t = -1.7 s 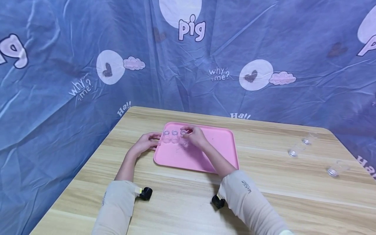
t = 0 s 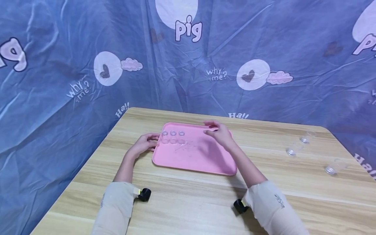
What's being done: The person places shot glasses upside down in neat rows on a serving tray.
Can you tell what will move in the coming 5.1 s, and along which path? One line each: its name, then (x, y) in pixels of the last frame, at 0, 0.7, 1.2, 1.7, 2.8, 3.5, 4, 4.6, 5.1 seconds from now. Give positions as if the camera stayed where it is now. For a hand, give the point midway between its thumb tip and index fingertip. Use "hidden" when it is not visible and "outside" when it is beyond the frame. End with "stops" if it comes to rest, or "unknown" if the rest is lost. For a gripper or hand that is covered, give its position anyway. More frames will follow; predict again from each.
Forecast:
clear shot glass: (293, 149) (293, 149) (293, 149) (293, 149) (294, 149) (294, 149) (290, 148) (276, 140) (254, 136)
right hand: (208, 127) (256, 124) (280, 126) (298, 133) (299, 151) (298, 153) (295, 151) (278, 142) (257, 138)

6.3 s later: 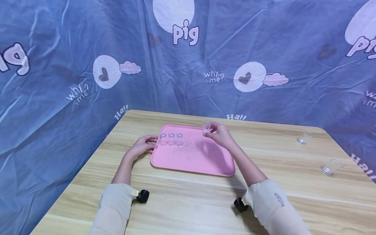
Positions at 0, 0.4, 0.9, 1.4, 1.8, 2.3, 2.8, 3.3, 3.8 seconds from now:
clear shot glass: (207, 129) (199, 130) (197, 132) (193, 132) (191, 135) (189, 136) (188, 138) stops
right hand: (209, 133) (202, 133) (203, 135) (199, 130) (196, 130) (190, 133) (189, 135) (189, 136) (191, 132)

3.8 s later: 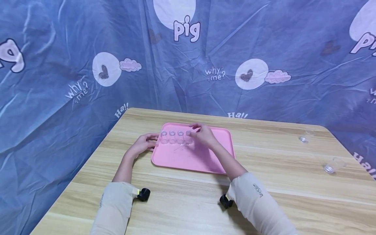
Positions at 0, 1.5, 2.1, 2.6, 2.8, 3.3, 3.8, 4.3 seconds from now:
clear shot glass: (333, 166) (333, 166) (333, 166) (333, 166) (333, 166) (336, 165) (336, 164) (326, 154)
right hand: (192, 131) (306, 129) (344, 144) (345, 159) (338, 165) (340, 170) (338, 169) (326, 158)

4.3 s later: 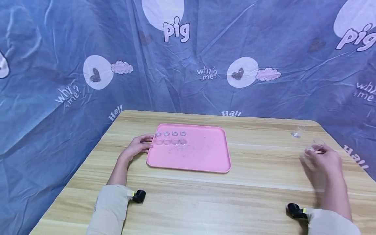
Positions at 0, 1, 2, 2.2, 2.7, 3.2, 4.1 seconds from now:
clear shot glass: (315, 148) (284, 137) (264, 135) (259, 134) (250, 131) (234, 128) (208, 129)
right hand: (316, 152) (287, 140) (267, 137) (262, 136) (253, 133) (237, 131) (211, 133)

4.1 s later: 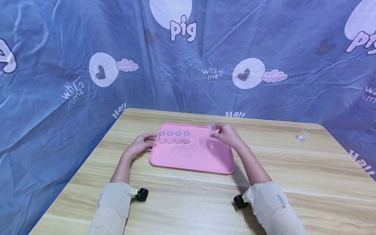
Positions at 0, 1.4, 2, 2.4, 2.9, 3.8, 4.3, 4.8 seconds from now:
clear shot glass: (212, 129) (203, 134) (198, 136) (196, 136) stops
right hand: (215, 133) (207, 132) (202, 132) (199, 133) (197, 135) (197, 134) (206, 128) (238, 121)

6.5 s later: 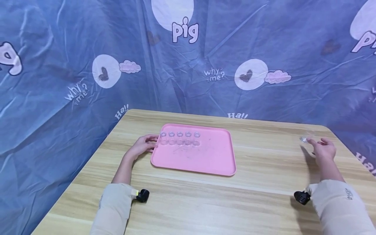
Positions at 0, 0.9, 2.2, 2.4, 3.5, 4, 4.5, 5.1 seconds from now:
clear shot glass: (306, 137) (305, 137) (305, 136) (305, 137) (306, 133) (296, 129) (282, 127) (263, 126)
right hand: (320, 138) (315, 138) (309, 139) (309, 139) (310, 137) (299, 133) (286, 131) (267, 131)

